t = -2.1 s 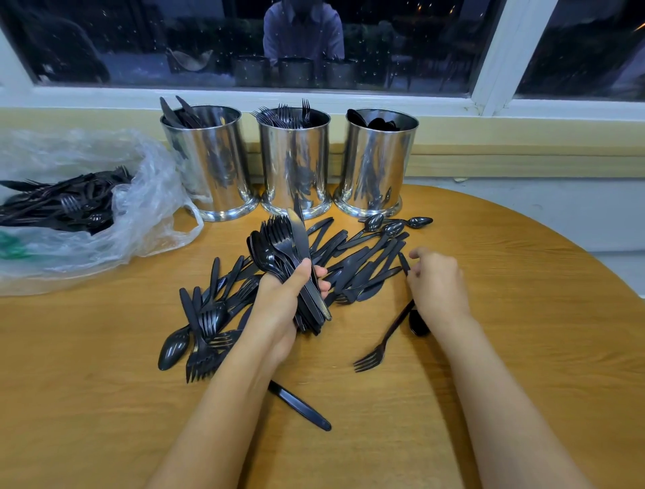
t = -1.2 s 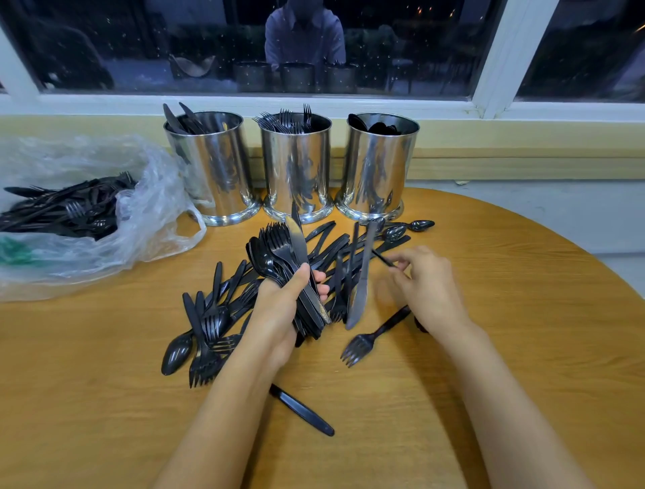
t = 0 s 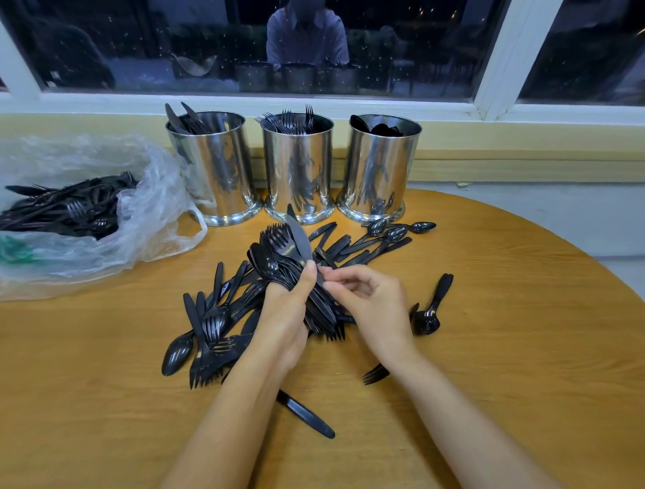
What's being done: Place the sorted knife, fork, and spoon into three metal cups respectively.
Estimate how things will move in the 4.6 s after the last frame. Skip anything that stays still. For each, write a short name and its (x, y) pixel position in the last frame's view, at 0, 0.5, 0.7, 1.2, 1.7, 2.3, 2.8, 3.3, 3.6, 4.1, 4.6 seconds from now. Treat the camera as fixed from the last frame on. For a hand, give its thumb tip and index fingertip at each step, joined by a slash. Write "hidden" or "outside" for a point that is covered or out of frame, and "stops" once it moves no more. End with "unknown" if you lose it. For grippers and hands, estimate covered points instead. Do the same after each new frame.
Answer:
bundle of black plastic cutlery: (294, 279) (265, 270) (268, 271) (299, 281) (281, 275) (256, 265) (281, 275) (253, 265) (236, 257) (200, 259) (201, 264)
black plastic knife: (340, 276) (341, 276) (348, 266) (389, 282) (297, 243) hidden hidden hidden hidden hidden hidden
black plastic knife: (353, 321) (353, 321) (353, 321) (353, 321) (353, 321) (341, 293) (353, 247) (259, 243) hidden hidden hidden
black plastic fork: hidden hidden hidden hidden hidden hidden hidden hidden (310, 250) (305, 248) (289, 231)
left hand: (312, 263)/(325, 269) (286, 262)/(302, 268) (289, 262)/(305, 266) (327, 276)/(336, 271) (309, 267)/(313, 262) (283, 257)/(286, 257) (310, 269)/(318, 269) (280, 253)/(290, 262) (267, 247)/(271, 257) (226, 251)/(225, 252) (227, 252)/(230, 245)
right hand: (326, 283)/(324, 275) (345, 294)/(352, 273) (366, 268)/(367, 262) (401, 234)/(393, 230) (361, 274)/(359, 265) (334, 297)/(321, 267) (372, 252)/(376, 244) (344, 271)/(336, 268) (332, 299)/(317, 286) (309, 277)/(297, 266) (312, 242)/(304, 238)

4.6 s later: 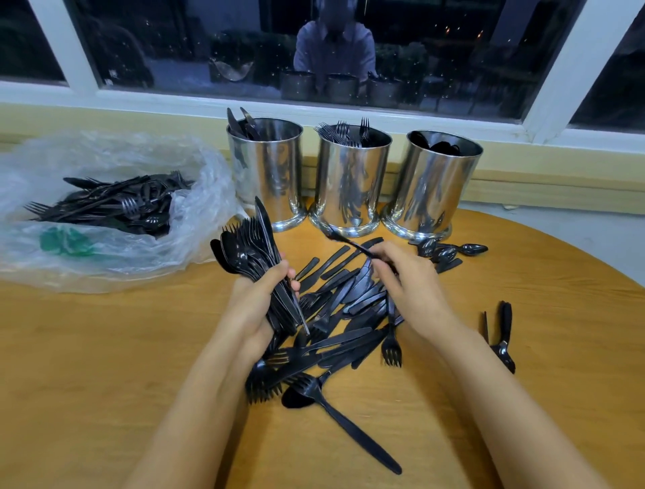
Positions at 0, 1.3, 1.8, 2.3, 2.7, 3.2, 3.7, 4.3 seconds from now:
bundle of black plastic cutlery: (260, 272) (244, 273) (242, 273) (252, 277) (249, 276) (258, 275) stops
black plastic knife: (348, 260) (322, 272) (327, 280) (334, 244) (258, 252) hidden hidden hidden
black plastic knife: hidden hidden hidden hidden hidden (368, 238) (300, 271) (271, 255)
pair of black plastic knives: hidden hidden hidden hidden hidden hidden (394, 270) (384, 280)
left hand: (287, 262)/(290, 255) (268, 257)/(270, 256) (268, 259)/(271, 258) (279, 265)/(286, 266) (275, 263)/(284, 270) (286, 265)/(288, 265) (288, 266)/(299, 267) (288, 265)/(294, 272)
right hand: (374, 259)/(363, 254) (330, 260)/(323, 249) (347, 272)/(337, 268) (343, 254)/(345, 252) (336, 278)/(334, 269) (369, 247)/(355, 229) (320, 286)/(333, 285) (402, 268)/(392, 253)

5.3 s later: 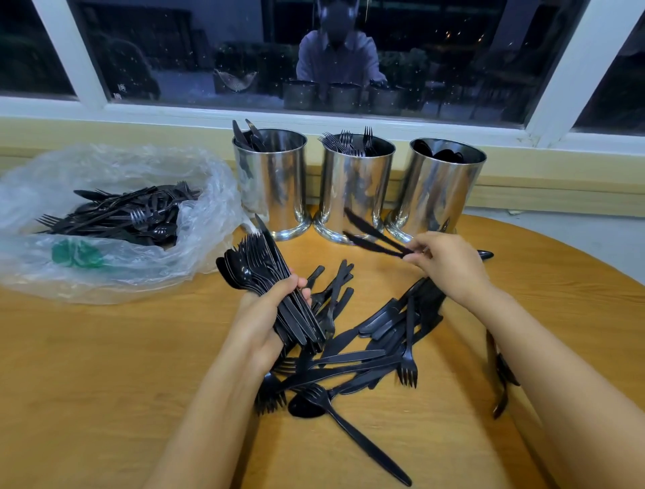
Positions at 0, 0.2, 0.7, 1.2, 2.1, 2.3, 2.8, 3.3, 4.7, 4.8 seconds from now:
bundle of black plastic cutlery: (270, 287) (273, 287) (264, 288) (273, 289) (269, 289) (270, 290) (265, 289) (280, 296) (272, 226) (263, 220)
pair of black plastic knives: (388, 242) (368, 243) (332, 252) (308, 281) hidden hidden hidden hidden hidden hidden
black plastic fork: hidden hidden hidden hidden (363, 315) (361, 316) (355, 302) (303, 280) (291, 221) hidden
left hand: (298, 279)/(301, 275) (302, 281)/(309, 281) (291, 277)/(302, 281) (303, 279)/(313, 275) (300, 278)/(299, 269) (299, 278)/(299, 269) (296, 276)/(295, 268) (295, 267)/(312, 280) (305, 207)/(287, 212) (296, 202)/(284, 213)
right hand: (404, 254)/(405, 248) (370, 260)/(370, 256) (334, 283)/(339, 282) (325, 302)/(328, 298) (385, 317)/(376, 305) (386, 307)/(386, 308) (381, 303)/(382, 300) (324, 288)/(321, 285) (293, 176)/(280, 202) (293, 175)/(301, 197)

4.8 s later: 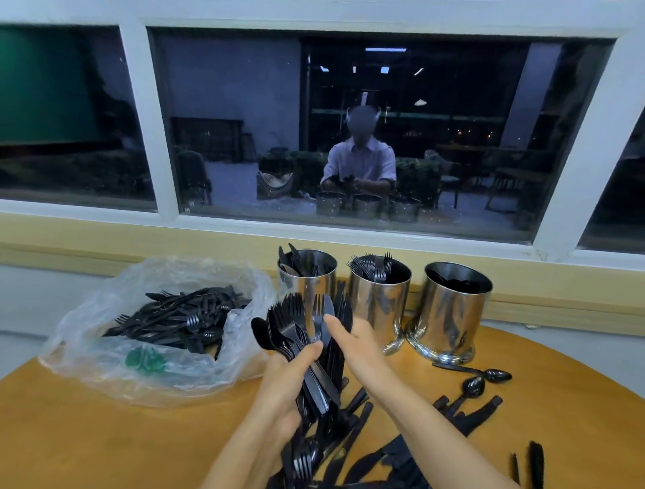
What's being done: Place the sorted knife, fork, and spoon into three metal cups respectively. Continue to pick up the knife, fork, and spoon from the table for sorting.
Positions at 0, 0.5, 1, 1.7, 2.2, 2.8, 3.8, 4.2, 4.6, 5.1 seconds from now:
bundle of black plastic cutlery: (302, 351) (270, 327) (271, 309) (321, 363) (321, 347) (319, 354) (363, 326) (394, 354) (454, 303) (479, 273)
bunch of black plastic knives: (339, 338) (345, 272) (302, 262) (308, 264) stops
bunch of black plastic forks: hidden hidden hidden (328, 352) (358, 342) (420, 256) (373, 267) stops
left hand: (329, 338)/(318, 339) (292, 316)/(299, 321) (295, 298)/(296, 315) (356, 360)/(350, 366) (342, 325)/(358, 333) (330, 314)/(337, 343) (366, 307)/(381, 318) (412, 336)/(421, 356) (413, 333)/(418, 336) (438, 274)/(444, 270)
right hand: (328, 315)/(334, 337) (349, 239)/(343, 257) (300, 245)/(307, 254) (301, 337)/(305, 322) (344, 308)/(351, 314) (426, 232)/(429, 235) (378, 294)/(371, 292) (399, 315)/(395, 302) (466, 273)/(459, 273) (486, 252)/(482, 257)

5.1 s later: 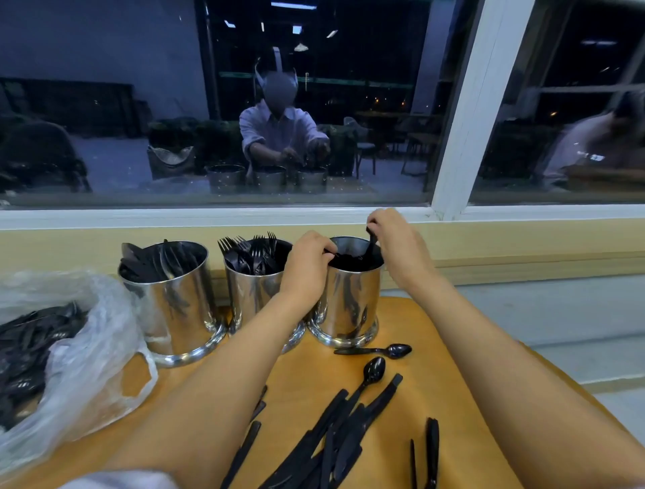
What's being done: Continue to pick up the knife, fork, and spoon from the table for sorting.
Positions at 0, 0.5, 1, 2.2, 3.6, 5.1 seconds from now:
pile of black plastic cutlery: (322, 449) (322, 449) (322, 449) (301, 450) (297, 453) outside
black plastic fork: (413, 467) (413, 467) (413, 467) outside (356, 470) hidden
black plastic spoons: (432, 456) (432, 456) (432, 456) (364, 451) (379, 485) hidden
left hand: (328, 253)/(334, 247) (342, 252)/(346, 262) (255, 412)/(256, 396) (272, 424)/(267, 400) (263, 433)/(253, 427) outside
right hand: (375, 223)/(371, 229) (364, 251)/(358, 255) (377, 409)/(370, 390) (336, 388)/(344, 364) (301, 417)/(295, 398) outside

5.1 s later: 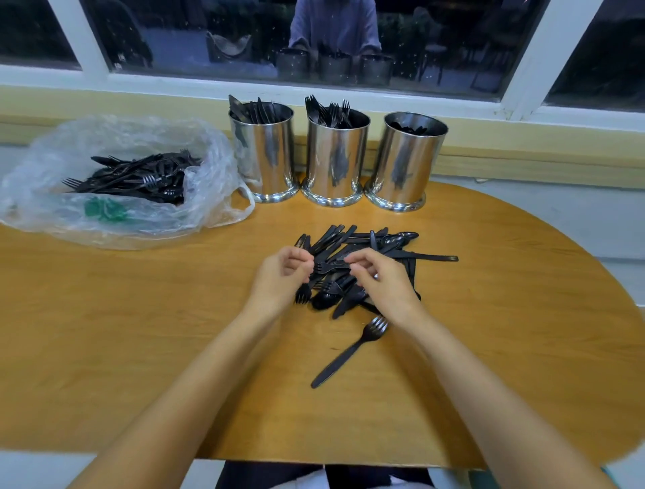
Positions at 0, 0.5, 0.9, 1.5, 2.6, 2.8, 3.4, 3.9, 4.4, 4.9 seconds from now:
black plastic fork: (350, 352) (350, 335) (290, 282) (302, 249) (340, 280) (339, 279) (256, 236) (277, 241) (302, 252) (304, 252)
black plastic fork: (363, 300) (363, 300) (367, 302) (335, 248) (346, 272) (343, 273) (256, 235) (277, 240) (304, 249) (306, 251)
black plastic fork: hidden hidden hidden hidden hidden hidden (313, 256) (306, 229) (316, 232) (310, 244)
left hand: (310, 263)/(313, 259) (357, 334)/(360, 314) (305, 274)/(308, 279) (301, 240)/(315, 235) (350, 267)/(358, 282) (352, 266)/(362, 276) (253, 218)/(274, 222) (274, 225)/(295, 227) (303, 238)/(319, 246) (311, 237)/(329, 246)
right hand: (354, 264)/(344, 261) (390, 308)/(382, 302) (362, 309)/(364, 291) (338, 258)/(334, 250) (349, 238)/(340, 230) (347, 238)/(341, 223) (312, 250)/(305, 241) (308, 217)/(310, 215) (322, 202)/(309, 210) (319, 217)/(310, 197)

